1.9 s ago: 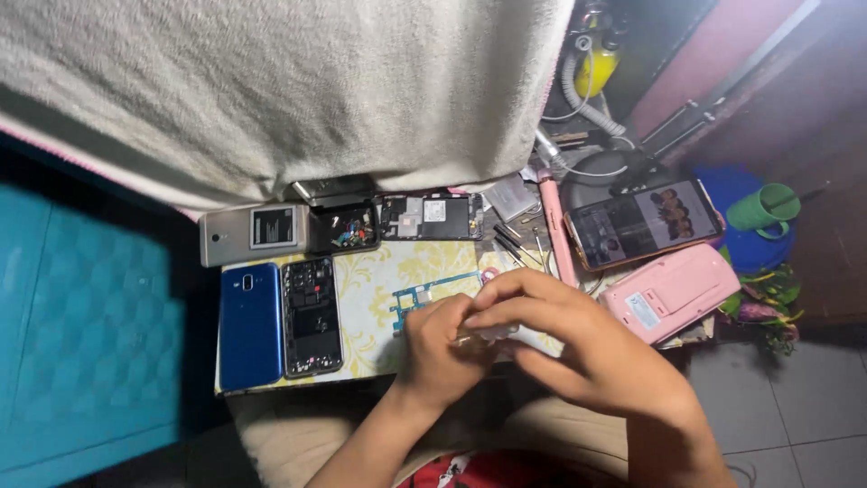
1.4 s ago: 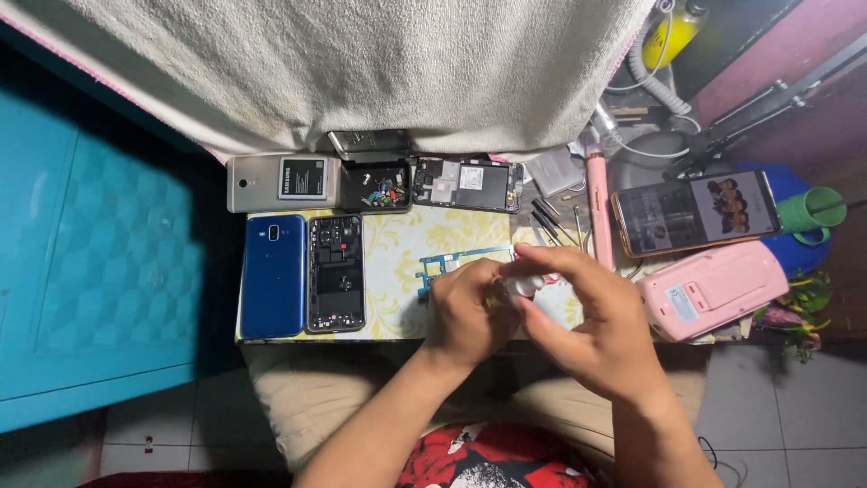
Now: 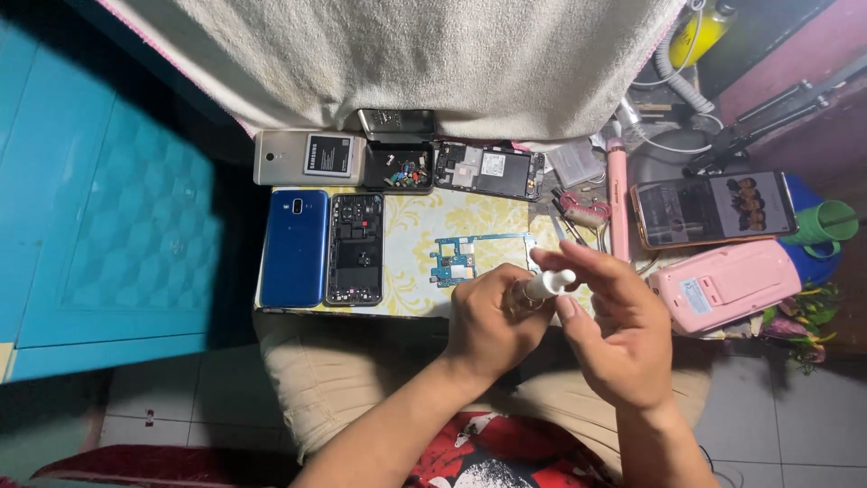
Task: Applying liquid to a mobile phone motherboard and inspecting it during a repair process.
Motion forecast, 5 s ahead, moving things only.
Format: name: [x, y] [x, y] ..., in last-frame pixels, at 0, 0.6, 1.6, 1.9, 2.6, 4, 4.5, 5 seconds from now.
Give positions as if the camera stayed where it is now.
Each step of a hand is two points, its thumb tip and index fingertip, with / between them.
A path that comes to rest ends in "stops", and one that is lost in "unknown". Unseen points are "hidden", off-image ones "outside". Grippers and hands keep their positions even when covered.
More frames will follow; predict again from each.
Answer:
small clear glass bottle: [523, 297] [439, 358] [432, 374] [460, 324] [506, 297] hidden hidden hidden
white bottle cap with applicator: [554, 282] [537, 224] [511, 256] [585, 249] [543, 292] hidden hidden hidden
left hand: [549, 294]/[531, 292] [463, 332]/[448, 342] [465, 352]/[445, 349] [471, 313]/[454, 327] [505, 293]/[491, 293] [490, 300]/[487, 216] [446, 289]/[455, 217] [459, 291]/[468, 205]
right hand: [562, 302]/[566, 247] [538, 233]/[559, 202] [484, 256]/[498, 231] [591, 257]/[612, 221] [535, 305]/[544, 248] unknown

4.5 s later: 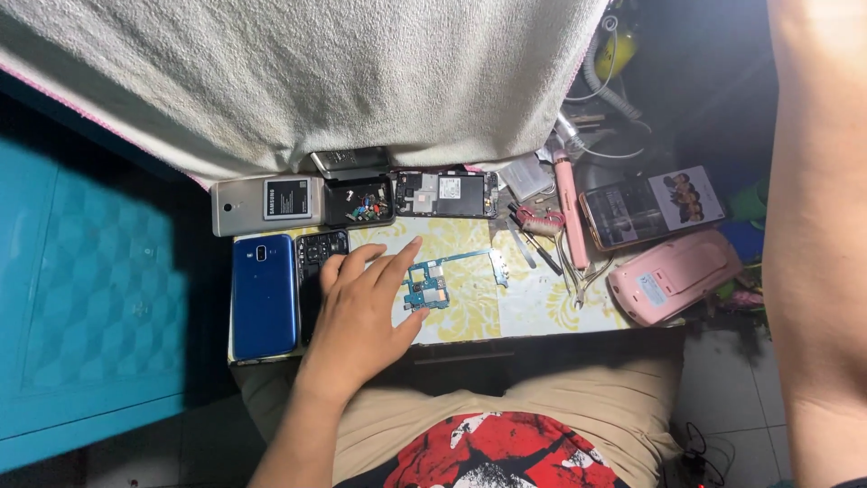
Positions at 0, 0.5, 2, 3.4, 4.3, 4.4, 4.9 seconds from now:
blue phone motherboard: [427, 285] [430, 287] [444, 246] [417, 256] [412, 260] stops
small pink brush: [542, 224] [542, 224] hidden [524, 282] [521, 274] stops
left hand: [419, 315]/[417, 244] [430, 317]/[425, 234] [414, 241]/[447, 204] [373, 245]/[400, 207] [353, 247]/[422, 211] stops

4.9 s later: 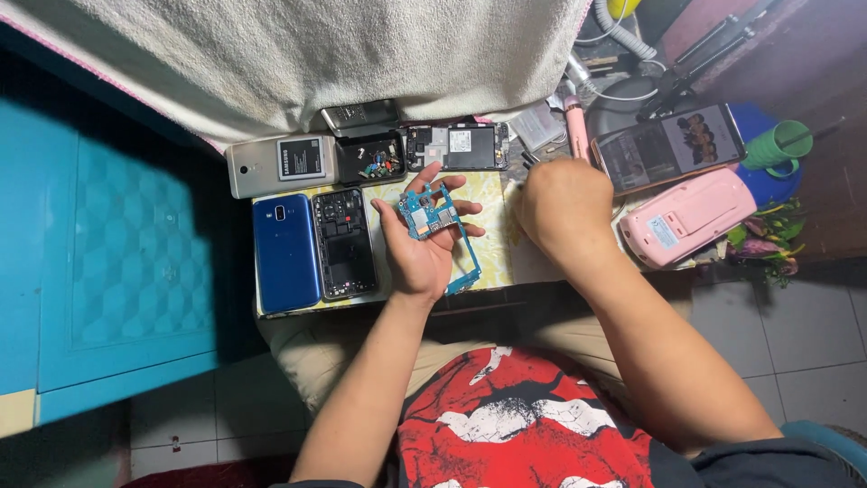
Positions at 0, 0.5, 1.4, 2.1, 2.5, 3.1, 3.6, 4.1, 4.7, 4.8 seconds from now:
blue phone motherboard: [428, 211] [415, 212] [442, 210] [459, 198] stops
thin flat metal pry tool: hidden [478, 193] [542, 262] [501, 180] [479, 197] [459, 202] stops
left hand: [372, 202]/[439, 165] [356, 208]/[417, 167] [383, 196]/[447, 165] [430, 190]/[452, 147] [441, 188]/[460, 145] [435, 187]/[457, 144] [432, 188]/[451, 144] [435, 187]/[457, 145] [438, 188]/[466, 147] [437, 188]/[467, 146]
right hand: [537, 187]/[548, 190] [497, 243]/[487, 237] [550, 277]/[542, 277] [515, 197]/[514, 182] [496, 200]/[499, 201] [469, 216]/[470, 214] [463, 219]/[463, 220] [465, 218]/[469, 222] stops

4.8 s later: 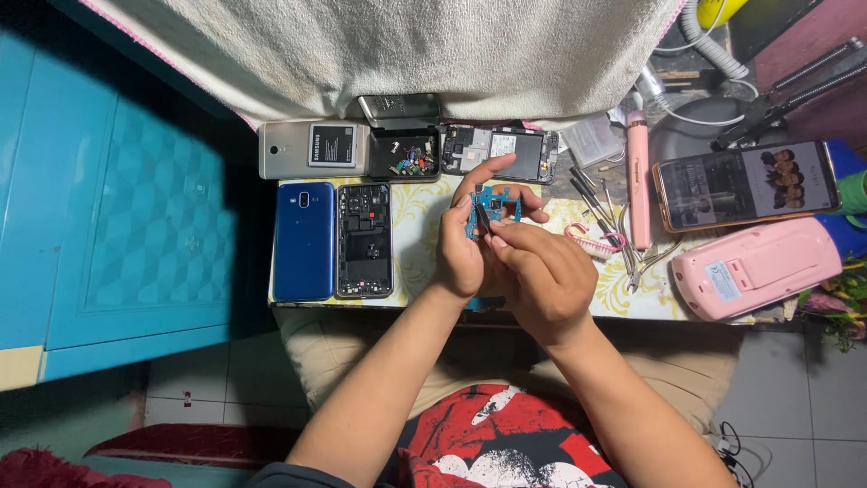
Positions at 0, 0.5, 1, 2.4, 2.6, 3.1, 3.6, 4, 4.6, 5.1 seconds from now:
blue phone motherboard: [492, 211] [490, 210] [490, 211] [494, 215] [490, 213] [483, 219] [462, 230] [462, 231] [460, 217] [461, 220]
thin flat metal pry tool: [484, 220] [481, 221] [487, 220] [536, 196] [549, 207] [550, 206] hidden hidden hidden hidden
tiny metal phone component: hidden hidden hidden [529, 187] [543, 199] [540, 202] hidden hidden hidden hidden
left hand: [465, 198]/[505, 156] [463, 198]/[504, 155] [465, 197]/[506, 156] [464, 197]/[499, 158] [462, 191]/[499, 163] [477, 194]/[496, 186] [452, 204]/[477, 198] [442, 205]/[469, 200] [435, 193]/[463, 192] [432, 197]/[461, 195]
right hand: [490, 236]/[496, 246] [488, 233]/[496, 245] [497, 234]/[502, 246] [552, 203]/[549, 200] [565, 219]/[559, 220] [568, 213]/[574, 222] [524, 150]/[550, 168] [523, 148]/[552, 166] [526, 153]/[557, 163] [498, 145]/[526, 155]

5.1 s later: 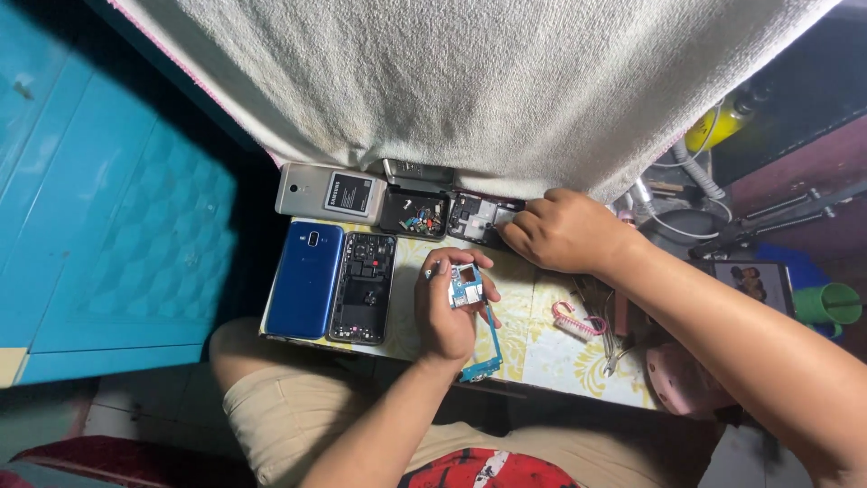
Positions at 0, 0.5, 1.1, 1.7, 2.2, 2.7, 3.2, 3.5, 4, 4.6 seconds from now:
blue phone motherboard: [463, 286] [455, 284] [463, 278] [477, 279] [478, 268] [481, 276] [470, 277] [487, 281] [497, 278] [501, 281]
thin flat metal pry tool: hidden hidden hidden [564, 292] [541, 359] [552, 334] [564, 307] [530, 276] [527, 272] [544, 273]
left hand: [441, 261]/[466, 262] [436, 261]/[458, 261] [421, 254]/[471, 250] [442, 254]/[491, 247] [452, 255]/[470, 232] [425, 278]/[506, 241] [418, 256]/[506, 269] [464, 253]/[520, 262] [455, 246]/[527, 259] [456, 247]/[532, 258]
right hand: [506, 224]/[530, 237] [490, 235]/[515, 245] [547, 245]/[561, 250] [597, 295]/[568, 290] [488, 355]/[526, 353] [550, 319]/[553, 310] [575, 320]/[568, 305] [540, 278]/[555, 270] [534, 276]/[546, 285] [547, 272]/[537, 267]

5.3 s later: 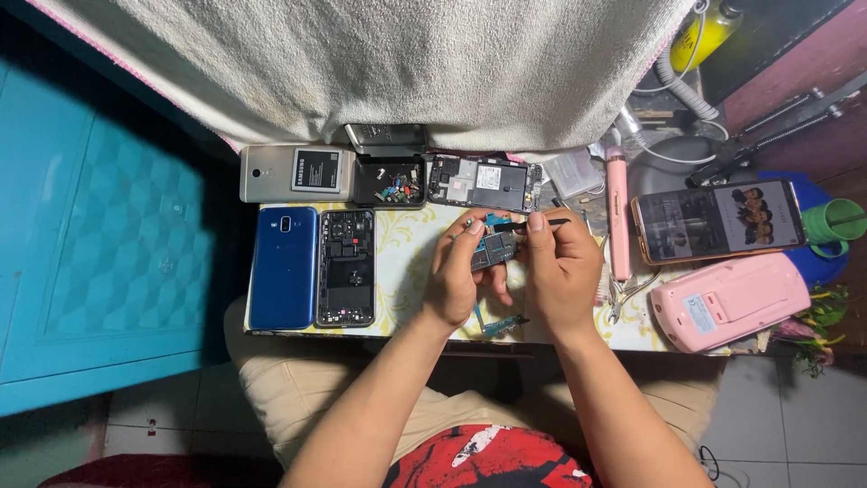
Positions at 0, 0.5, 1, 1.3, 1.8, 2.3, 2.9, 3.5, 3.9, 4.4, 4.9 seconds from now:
blue phone motherboard: [492, 245] [493, 245] [495, 243] [497, 243] [501, 243] [506, 242] [496, 238] [484, 233] [480, 234] [479, 234] [463, 231]
thin flat metal pry tool: [528, 225] [525, 227] [526, 222] [530, 226] [534, 223] [537, 221] [550, 232] hidden hidden hidden hidden
left hand: [479, 222]/[513, 218] [479, 221]/[514, 216] [478, 222]/[510, 221] [480, 221]/[513, 221] [485, 220]/[517, 215] [485, 223]/[515, 216] [479, 218]/[510, 213] [460, 213]/[512, 204] [455, 209]/[510, 194] [452, 213]/[511, 197] [434, 217]/[485, 198]
right hand: [538, 214]/[525, 250] [532, 216]/[521, 243] [538, 213]/[520, 239] [543, 217]/[526, 241] [545, 212]/[526, 237] [548, 209]/[527, 236] [584, 225]/[548, 200] [519, 245]/[526, 216] [503, 238]/[510, 217] [521, 218]/[517, 213] [544, 186]/[544, 186]

